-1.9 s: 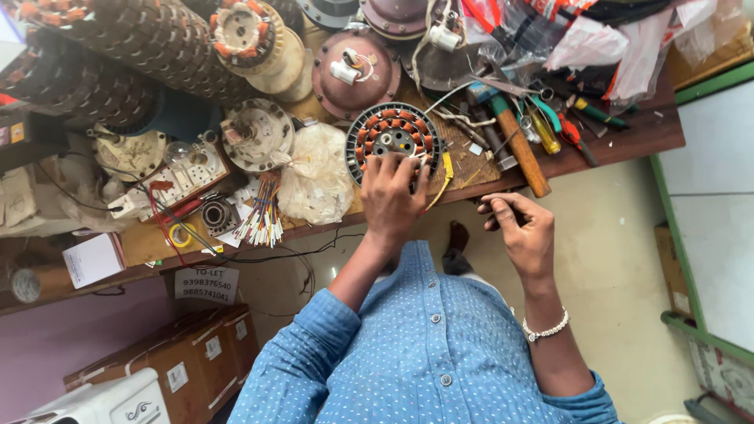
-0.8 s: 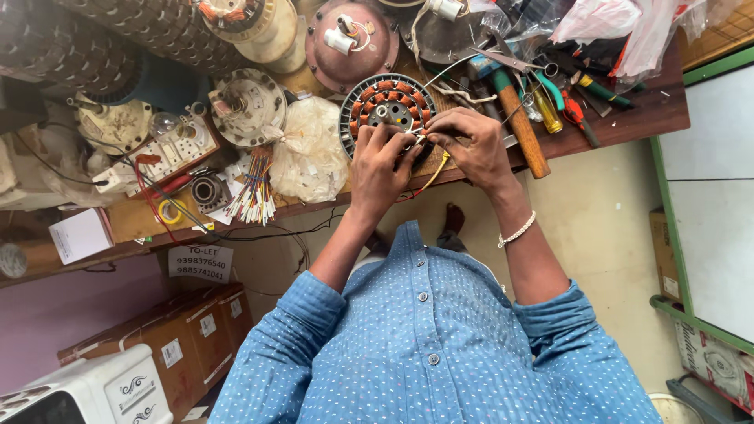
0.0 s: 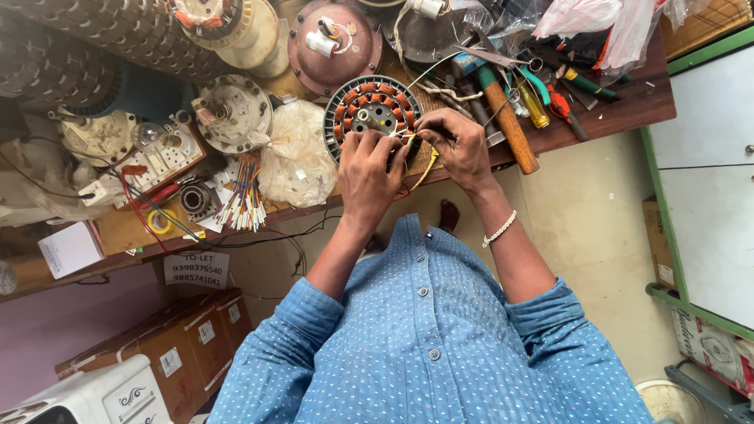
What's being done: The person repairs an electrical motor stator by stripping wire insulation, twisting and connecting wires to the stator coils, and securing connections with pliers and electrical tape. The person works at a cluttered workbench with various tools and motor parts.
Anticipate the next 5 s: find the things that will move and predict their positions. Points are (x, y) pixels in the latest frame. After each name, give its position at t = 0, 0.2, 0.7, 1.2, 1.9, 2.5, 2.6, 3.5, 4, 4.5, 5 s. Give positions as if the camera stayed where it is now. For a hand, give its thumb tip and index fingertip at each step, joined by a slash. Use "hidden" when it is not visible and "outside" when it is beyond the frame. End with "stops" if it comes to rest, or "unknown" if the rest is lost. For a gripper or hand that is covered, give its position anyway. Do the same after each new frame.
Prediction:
left hand: (406, 149)/(395, 142) (406, 150)/(393, 144) (396, 151)/(388, 144) (405, 144)/(403, 131) (398, 143)/(389, 122) (389, 168)/(385, 161) (394, 162)/(389, 154) (414, 147)/(408, 137) (409, 147)/(406, 137) (408, 147)/(396, 125) (410, 148)/(399, 121)
right hand: (417, 131)/(422, 124) (418, 130)/(422, 122) (413, 136)/(416, 129) (411, 138)/(415, 129) (416, 141)/(415, 128) (411, 153)/(409, 144) (410, 149)/(411, 142) (419, 142)/(421, 135) (426, 138)/(431, 130) (413, 151)/(429, 132) (417, 152)/(431, 135)

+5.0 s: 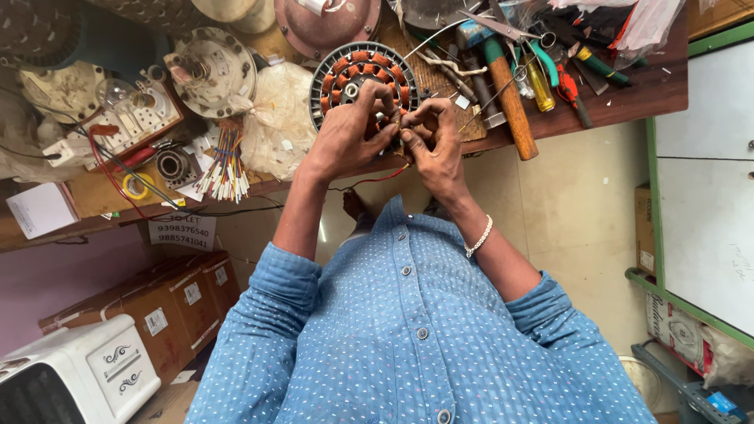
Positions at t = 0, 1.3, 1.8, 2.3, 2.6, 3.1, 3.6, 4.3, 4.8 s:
metal scissors: (511, 33) (511, 33) (511, 33) (511, 33) (511, 33) (511, 33) (511, 33) outside outside
long curved white wire: (430, 38) (430, 38) (430, 38) (430, 38) (430, 38) (430, 38) (430, 38) (430, 38) outside
left hand: (394, 125)/(384, 95) (395, 127)/(386, 106) (395, 125)/(379, 103) (396, 126)/(375, 119) (395, 125)/(373, 120) (392, 119)/(377, 101) (367, 126)/(364, 107) (343, 187)/(343, 177) (378, 139)/(377, 111)
right hand: (403, 131)/(418, 112) (401, 134)/(413, 92) (400, 133)/(413, 112) (401, 130)/(417, 127) (400, 130)/(410, 127) (399, 127)/(410, 116) (451, 115)/(451, 104) (504, 43)/(519, 21) outside

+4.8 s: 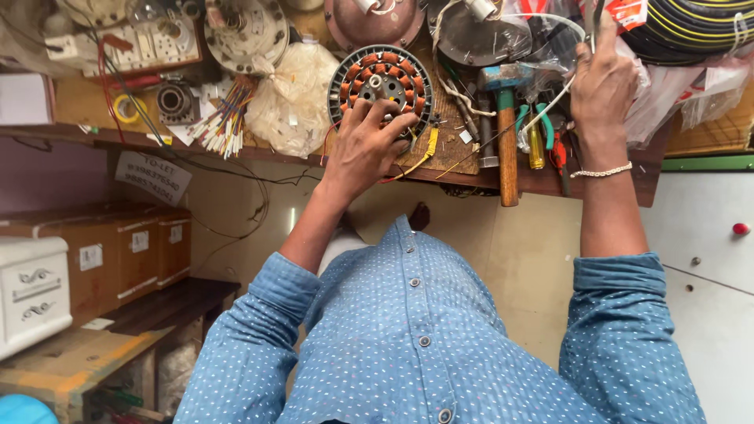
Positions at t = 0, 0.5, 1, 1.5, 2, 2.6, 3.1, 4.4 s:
motor stator with copper coils: (381, 92) (381, 92) (381, 92) (381, 92) (381, 92) (381, 92) (381, 92) (395, 97)
metal scissors: (593, 18) (695, 23) (500, 160) (411, 187) (409, 187) (411, 192) (526, 86) (540, 38)
long curved white wire: (554, 18) (539, 29) stops
left hand: (402, 144)/(411, 118) (390, 138)/(385, 132) (383, 148)/(382, 143) (382, 153)/(379, 150) (380, 158)/(376, 156) (383, 162)/(377, 160) (367, 173)/(362, 180) (433, 122)/(426, 90)
right hand: (581, 49)/(604, 23) (689, 54)/(692, 23) (510, 174)/(504, 148) (421, 211)/(409, 180) (419, 211)/(409, 182) (418, 210)/(406, 183) (528, 110)/(530, 93) (435, 105)/(444, 100)

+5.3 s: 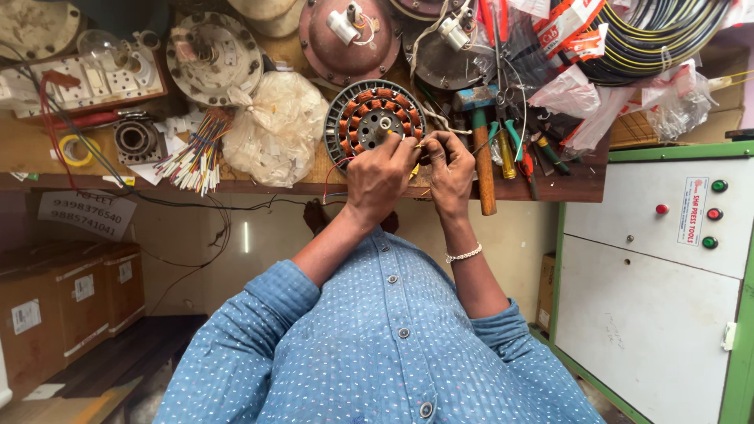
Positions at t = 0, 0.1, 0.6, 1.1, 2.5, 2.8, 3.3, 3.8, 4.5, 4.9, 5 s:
metal scissors: (498, 65) (498, 65) (498, 65) (498, 65) (498, 65) (498, 65) (498, 65) (500, 64) (573, 78) (478, 115) (480, 113)
left hand: (417, 151)/(412, 139) (413, 151)/(413, 140) (420, 157)/(415, 150) (407, 162)/(420, 144) (416, 164)/(419, 157) (410, 165)/(425, 156) (419, 168)/(426, 152) (415, 161)/(416, 151) (410, 155)/(411, 146) stops
right hand: (428, 140)/(425, 140) (428, 144)/(426, 140) (426, 156)/(431, 148) (436, 146)/(427, 162) (429, 165)/(431, 160) (431, 162)/(422, 176) (513, 166)/(498, 177) (501, 100)/(514, 80) (525, 98)/(533, 105) (468, 149)/(474, 145) (472, 144)/(480, 140)

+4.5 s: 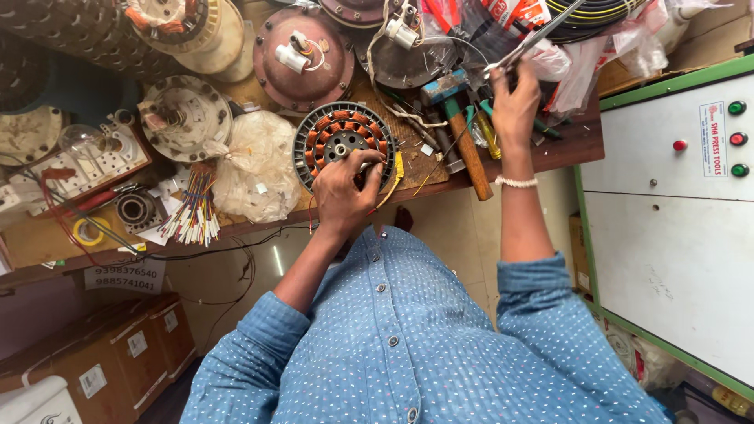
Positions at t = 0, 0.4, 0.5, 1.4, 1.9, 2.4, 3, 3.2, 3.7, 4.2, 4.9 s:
metal scissors: (527, 45) (446, 105) (448, 102) (470, 97) (484, 129) (389, 194) (391, 199) (390, 199) (389, 198) (399, 193) (475, 72)
left hand: (379, 167)/(378, 158) (378, 171)/(378, 162) (379, 172)/(379, 163) (375, 171)/(374, 163) (373, 166)/(370, 158) (378, 170)/(374, 161) (374, 178)/(374, 166) (371, 178)/(372, 167) (370, 176)/(370, 166) (371, 173)/(370, 165) (370, 153)/(365, 142)
right hand: (490, 74)/(500, 79) (449, 138)/(455, 132) (452, 132)/(460, 125) (478, 126)/(490, 105) (457, 156)/(458, 147) (386, 245)/(389, 196) (390, 243)/(397, 203) (390, 245)/(400, 203) (387, 245)/(395, 206) (401, 229)/(406, 207) (484, 104)/(496, 93)

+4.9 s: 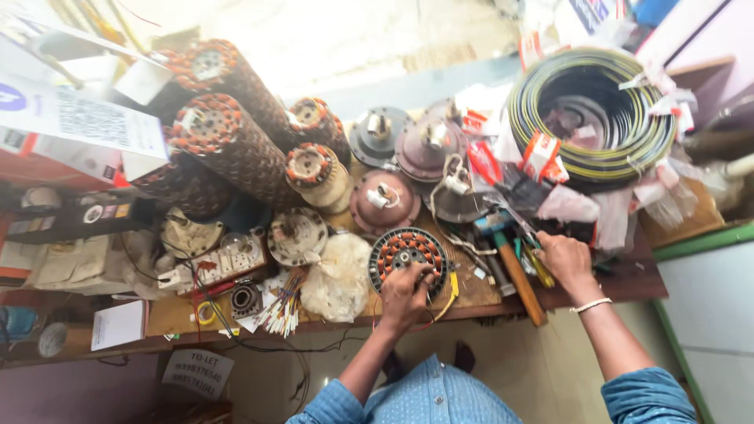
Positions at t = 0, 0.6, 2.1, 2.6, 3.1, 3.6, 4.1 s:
yellow-sleeved test lead: (454, 284) (454, 284) (454, 284) (454, 284) (454, 284) (449, 289) (477, 298)
left hand: (432, 278)/(429, 269) (432, 287)/(429, 281) (425, 294)/(424, 283) (434, 290)/(433, 283) (431, 285)/(429, 279) (437, 285)/(433, 280) (444, 288)/(441, 282)
right hand: (535, 252)/(545, 244) (522, 237)/(530, 233) (435, 289)/(439, 282) (436, 283)/(443, 283) (472, 278)/(469, 287) (448, 296)/(460, 282) (482, 302)/(474, 293)

